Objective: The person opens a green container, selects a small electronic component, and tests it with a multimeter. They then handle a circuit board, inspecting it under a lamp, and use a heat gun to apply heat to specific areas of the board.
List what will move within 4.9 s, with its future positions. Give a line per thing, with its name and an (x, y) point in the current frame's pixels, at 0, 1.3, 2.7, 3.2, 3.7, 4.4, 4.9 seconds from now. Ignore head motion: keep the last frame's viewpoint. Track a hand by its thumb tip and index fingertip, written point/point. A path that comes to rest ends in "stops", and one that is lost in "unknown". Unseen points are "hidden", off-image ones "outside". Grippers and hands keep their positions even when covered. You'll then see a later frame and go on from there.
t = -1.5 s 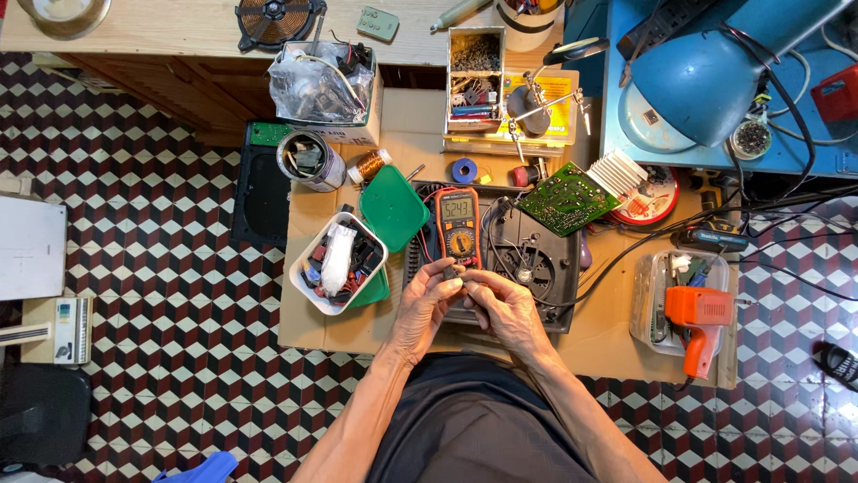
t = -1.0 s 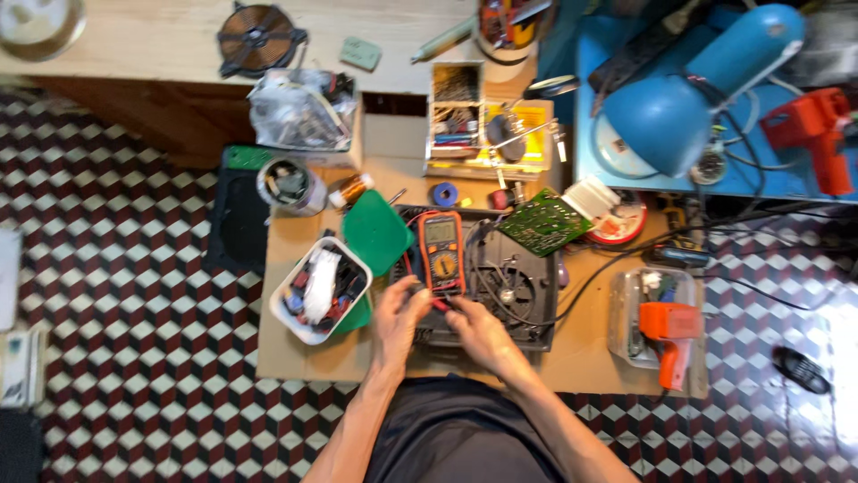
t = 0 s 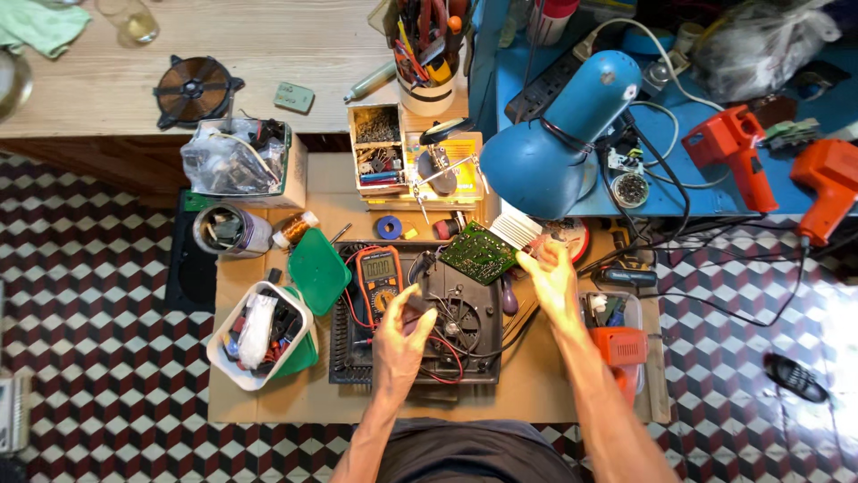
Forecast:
circuit board with silver heatsink: (489, 246) (495, 313) (502, 292) (494, 293) (489, 293) stops
small black box capacitor: (417, 305) hidden (478, 281) (465, 278) (461, 279) stops
left hand: (433, 314)/(419, 287) (465, 319)/(472, 319) (483, 288)/(478, 270) (457, 277)/(465, 263) (453, 279)/(459, 267) (459, 285)/(458, 269) (452, 288)/(453, 274)
right hand: (518, 254)/(544, 238) (547, 340)/(526, 321) (526, 302)/(518, 281) (520, 295)/(512, 278) (518, 287)/(505, 277) (509, 287)/(501, 281) (512, 282)/(503, 273)

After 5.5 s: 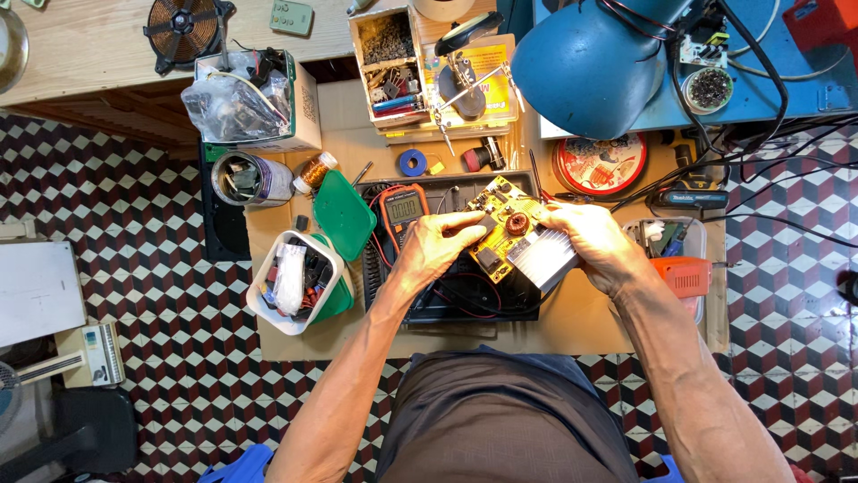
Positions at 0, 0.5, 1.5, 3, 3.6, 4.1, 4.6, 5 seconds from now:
small black box capacitor: (487, 224) (484, 225) (482, 226) (458, 224) (466, 233) (460, 229) (469, 222) (474, 224)
left hand: (481, 231)/(480, 213) (480, 233)/(479, 215) (478, 233)/(478, 216) (444, 226)/(457, 201) (463, 230)/(476, 217) (449, 212)/(469, 212) (474, 234)/(475, 205) (476, 238)/(476, 206)

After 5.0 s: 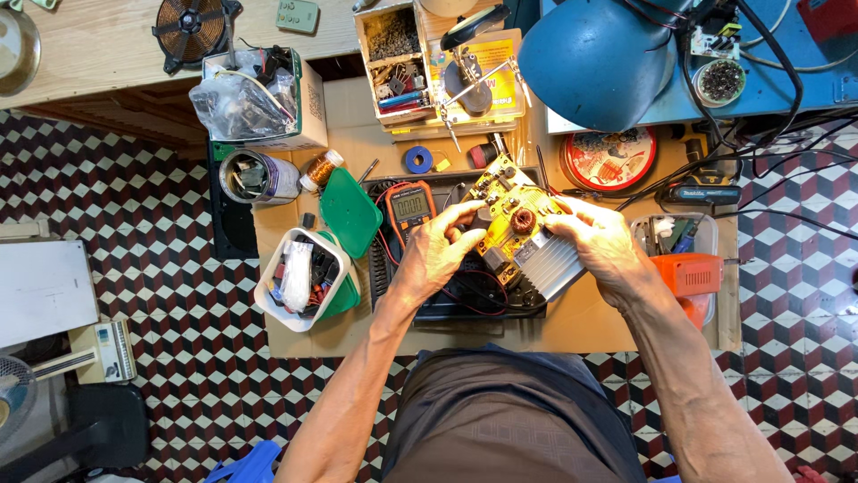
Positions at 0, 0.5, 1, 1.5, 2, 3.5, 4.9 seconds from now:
small black box capacitor: (477, 221) (478, 222) (480, 218) (481, 219) (483, 223) (496, 226) (490, 230)
left hand: (480, 235)/(480, 204) (479, 237)/(479, 204) (479, 234)/(475, 203) (480, 234)/(476, 201) (485, 236)/(482, 203) (500, 235)/(499, 202) (491, 240)/(498, 215)
right hand: (551, 223)/(541, 201) (548, 218)/(538, 201) (538, 217)/(530, 198) (537, 216)/(523, 202) (538, 219)/(525, 199) (547, 241)/(542, 206) (539, 227)/(533, 218)

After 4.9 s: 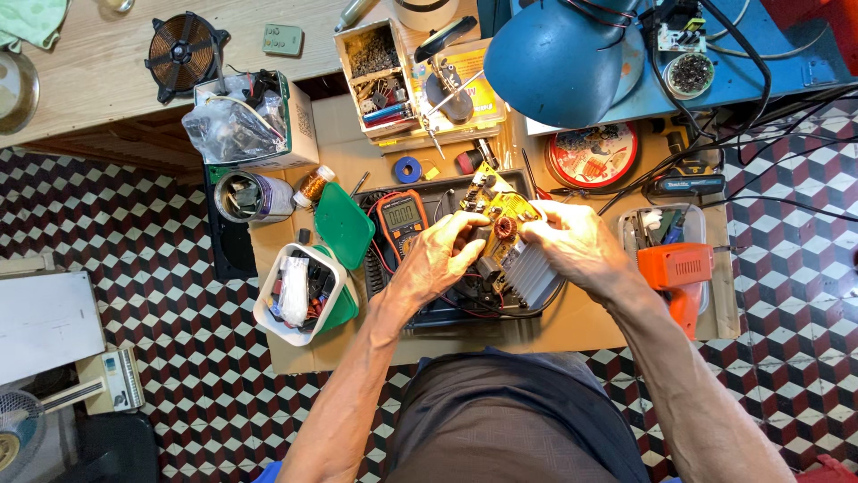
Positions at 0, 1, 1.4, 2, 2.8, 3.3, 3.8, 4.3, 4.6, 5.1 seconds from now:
left hand: (481, 244)/(486, 219) (472, 246)/(474, 214) (484, 244)/(483, 214) (489, 246)/(488, 216) (498, 244)/(493, 224) (504, 245)/(493, 225) stops
right hand: (527, 229)/(521, 220) (519, 230)/(515, 220) (521, 228)/(518, 219) (539, 236)/(540, 208) (542, 257)/(547, 224) stops

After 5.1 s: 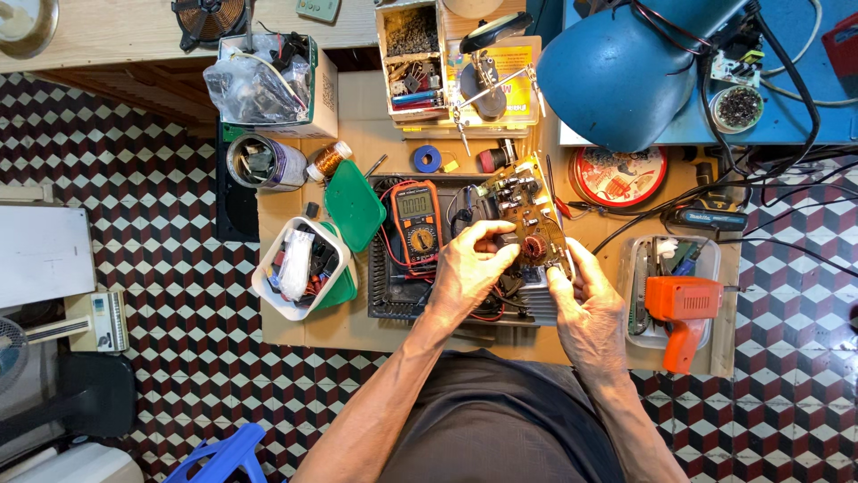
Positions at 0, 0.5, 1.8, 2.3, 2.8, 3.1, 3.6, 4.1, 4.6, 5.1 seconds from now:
circuit board with silver heatsink: (530, 236) (529, 237) (536, 236) (539, 236) (540, 235) (548, 240) (550, 258) (516, 229) (509, 220) (559, 209)
orange soldering gun: (682, 306) (682, 306) (682, 306) (682, 306) (682, 306) (682, 306) (682, 306) (682, 306) (684, 297) (766, 335)
left hand: (517, 251)/(511, 225) (516, 251)/(510, 227) (511, 243)/(505, 217) (516, 243)/(513, 214) (517, 238)/(516, 208) (509, 245)/(515, 220) (507, 284)/(519, 243) (495, 272)/(497, 247) (486, 235)/(501, 225) (533, 230)/(543, 207)
right hand: (552, 273)/(563, 239) (551, 273)/(563, 240) (564, 261)/(565, 228) (568, 254)/(569, 222) (566, 255)/(565, 222) (584, 250)/(578, 222) (608, 246)/(595, 238) (676, 219)/(641, 235) (672, 324)/(706, 315) (717, 348)/(755, 331)

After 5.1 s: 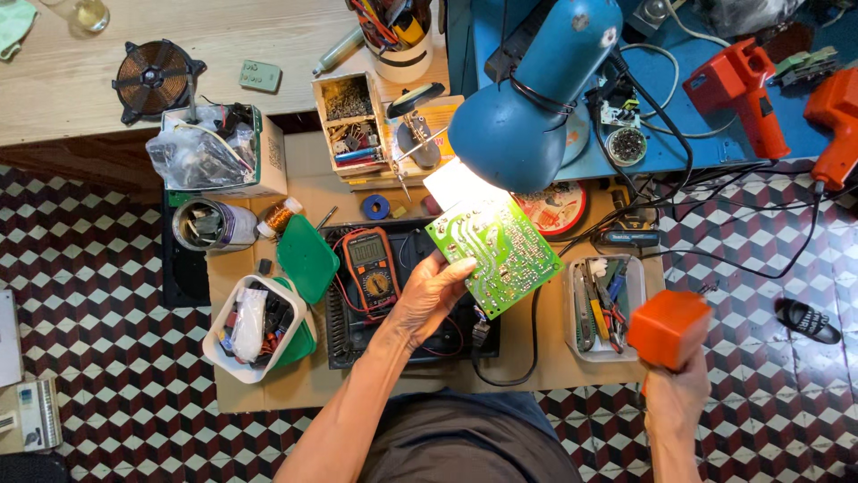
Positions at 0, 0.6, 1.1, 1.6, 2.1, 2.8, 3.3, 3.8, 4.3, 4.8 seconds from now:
circuit board with silver heatsink: (488, 241) (482, 235) (473, 238) (472, 238) (471, 239) (470, 238) (452, 251) stops
orange soldering gun: (668, 331) (561, 319) (549, 315) (546, 313) (542, 311) (545, 310) (658, 270) (694, 188) (703, 183) (710, 187)
left hand: (468, 262)/(476, 240) (466, 264)/(466, 232) (459, 267)/(460, 241) (457, 269)/(458, 241) (457, 267)/(458, 240) (455, 265)/(456, 240) (440, 268)/(443, 247) (447, 269)/(446, 249) stops
right hand: (640, 350)/(667, 331) (524, 328)/(533, 310) (528, 322)/(533, 312) (526, 321)/(530, 320) (524, 321)/(529, 319) (524, 323)/(529, 335) (594, 272)/(593, 280) (620, 206)/(624, 212) (619, 210)/(623, 218) (629, 208)/(634, 211)

